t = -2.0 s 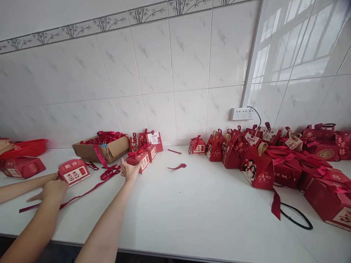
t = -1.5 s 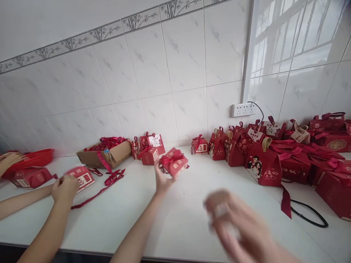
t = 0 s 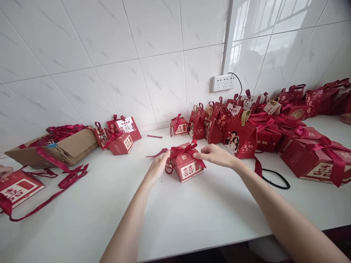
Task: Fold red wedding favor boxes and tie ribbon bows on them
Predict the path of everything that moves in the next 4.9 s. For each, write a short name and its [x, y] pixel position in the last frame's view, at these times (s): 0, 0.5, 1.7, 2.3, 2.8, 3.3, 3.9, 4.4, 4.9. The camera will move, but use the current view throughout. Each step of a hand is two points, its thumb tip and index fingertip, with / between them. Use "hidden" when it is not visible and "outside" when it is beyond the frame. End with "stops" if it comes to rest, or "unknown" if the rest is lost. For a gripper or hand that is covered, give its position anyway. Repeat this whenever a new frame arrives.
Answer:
red wedding favor box with ribbon bow: [187, 163] [187, 165] [187, 165] [187, 168] [188, 168] [189, 170] [190, 170] stops
left hand: [169, 150]/[171, 160] [158, 148]/[154, 156] [178, 158]/[171, 164] [177, 159]/[170, 168] [176, 161]/[167, 169] [180, 164]/[174, 171] [178, 163]/[170, 171] [177, 165]/[168, 172] [140, 155]/[140, 159]
right hand: [193, 155]/[208, 160] [211, 142]/[227, 148] [195, 148]/[200, 155] [201, 153]/[208, 157] [203, 159]/[211, 160] [214, 156]/[215, 158] [201, 158]/[209, 164] [208, 155]/[208, 161] [227, 131]/[225, 135]

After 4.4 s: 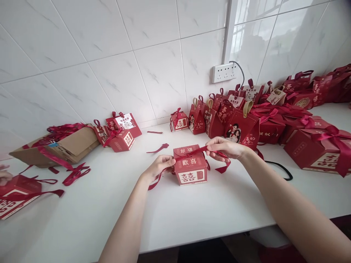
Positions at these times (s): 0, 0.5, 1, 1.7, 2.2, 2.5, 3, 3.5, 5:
red wedding favor box with ribbon bow: [190, 166] [189, 167] [186, 167] [184, 168] [184, 167] [184, 166] [188, 168] [187, 172] [191, 180]
left hand: [176, 160]/[168, 167] [138, 151]/[138, 155] [147, 109]/[157, 107] [167, 112]/[163, 90] [169, 112]/[167, 88] [141, 119]/[146, 118] [178, 160]/[177, 170] [176, 161]/[165, 167] [175, 162]/[168, 169]
right hand: [208, 149]/[208, 155] [227, 124]/[225, 127] [173, 115]/[171, 112] [177, 104]/[184, 82] [177, 100]/[177, 97] [210, 94]/[205, 113] [193, 154]/[201, 155] [198, 159]/[209, 166] [183, 154]/[181, 157]

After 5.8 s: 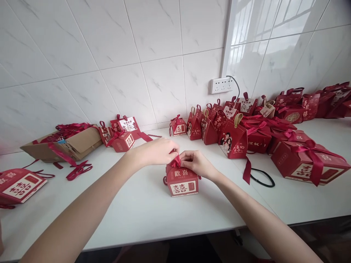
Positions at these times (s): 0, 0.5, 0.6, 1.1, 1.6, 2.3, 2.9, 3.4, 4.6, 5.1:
left hand: [175, 155]/[172, 159] [176, 157]/[174, 162] [175, 161]/[175, 164] [181, 168]/[177, 164] [181, 162]/[179, 165] [179, 160]/[174, 163] [175, 162]/[171, 164] [169, 168]/[165, 172] [171, 165]/[168, 175] [169, 168]/[167, 175]
right hand: [178, 163]/[177, 164] [177, 161]/[178, 163] [178, 161]/[179, 163] [178, 161]/[179, 163] [182, 159]/[184, 162] [186, 159]/[185, 159] [183, 166]/[184, 168] [189, 164]/[190, 165] [194, 163]/[196, 169] [198, 170]/[202, 175]

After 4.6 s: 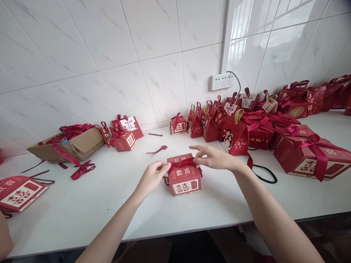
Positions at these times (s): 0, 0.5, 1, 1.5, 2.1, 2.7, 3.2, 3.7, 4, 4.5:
red wedding favor box with ribbon bow: [184, 176] [184, 177] [184, 178] [187, 165] [191, 166] [189, 168] [192, 168] [190, 168] [191, 168] [194, 168]
left hand: [171, 162]/[168, 172] [169, 166]/[167, 173] [168, 167]/[167, 175] [176, 151]/[174, 159] [177, 154]/[174, 161] [178, 156]/[175, 162] [176, 159]/[190, 159] stops
right hand: [194, 161]/[196, 167] [197, 167]/[202, 172] [200, 164]/[204, 169] [193, 148]/[197, 154] [194, 144]/[193, 143] [178, 154]/[184, 156] [202, 148]/[208, 150] [196, 141]/[201, 146] [200, 147]/[203, 151] [184, 145]/[188, 146]

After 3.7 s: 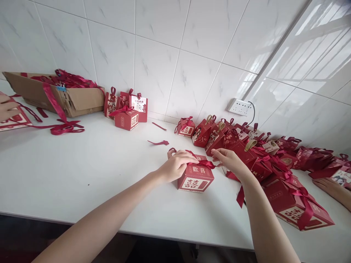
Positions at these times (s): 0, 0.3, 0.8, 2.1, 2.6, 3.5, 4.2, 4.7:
red wedding favor box with ribbon bow: [195, 174] [195, 174] [197, 175] [195, 173] [195, 172] [192, 171] [193, 164] [191, 168]
left hand: [183, 161]/[199, 166] [183, 161]/[200, 164] [184, 162]/[200, 165] [190, 161]/[180, 169] [186, 162]/[176, 167] [183, 153]/[179, 160] [185, 153]/[183, 149] [189, 159]/[189, 154]
right hand: [209, 151]/[209, 157] [213, 158]/[210, 163] [194, 149]/[195, 152] [209, 164]/[212, 174] [209, 164]/[214, 173] [218, 153]/[214, 162] [205, 156]/[199, 149] [199, 182]/[193, 152]

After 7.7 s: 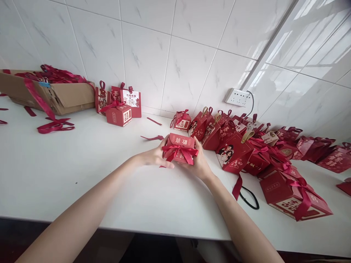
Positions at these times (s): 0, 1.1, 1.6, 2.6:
left hand: [176, 163]/[180, 141] [180, 152]/[170, 135] [183, 153]/[170, 135] [181, 149]/[168, 133]
right hand: [177, 163]/[193, 136] [193, 162]/[194, 166] [186, 164]/[191, 171] [188, 169]/[193, 172]

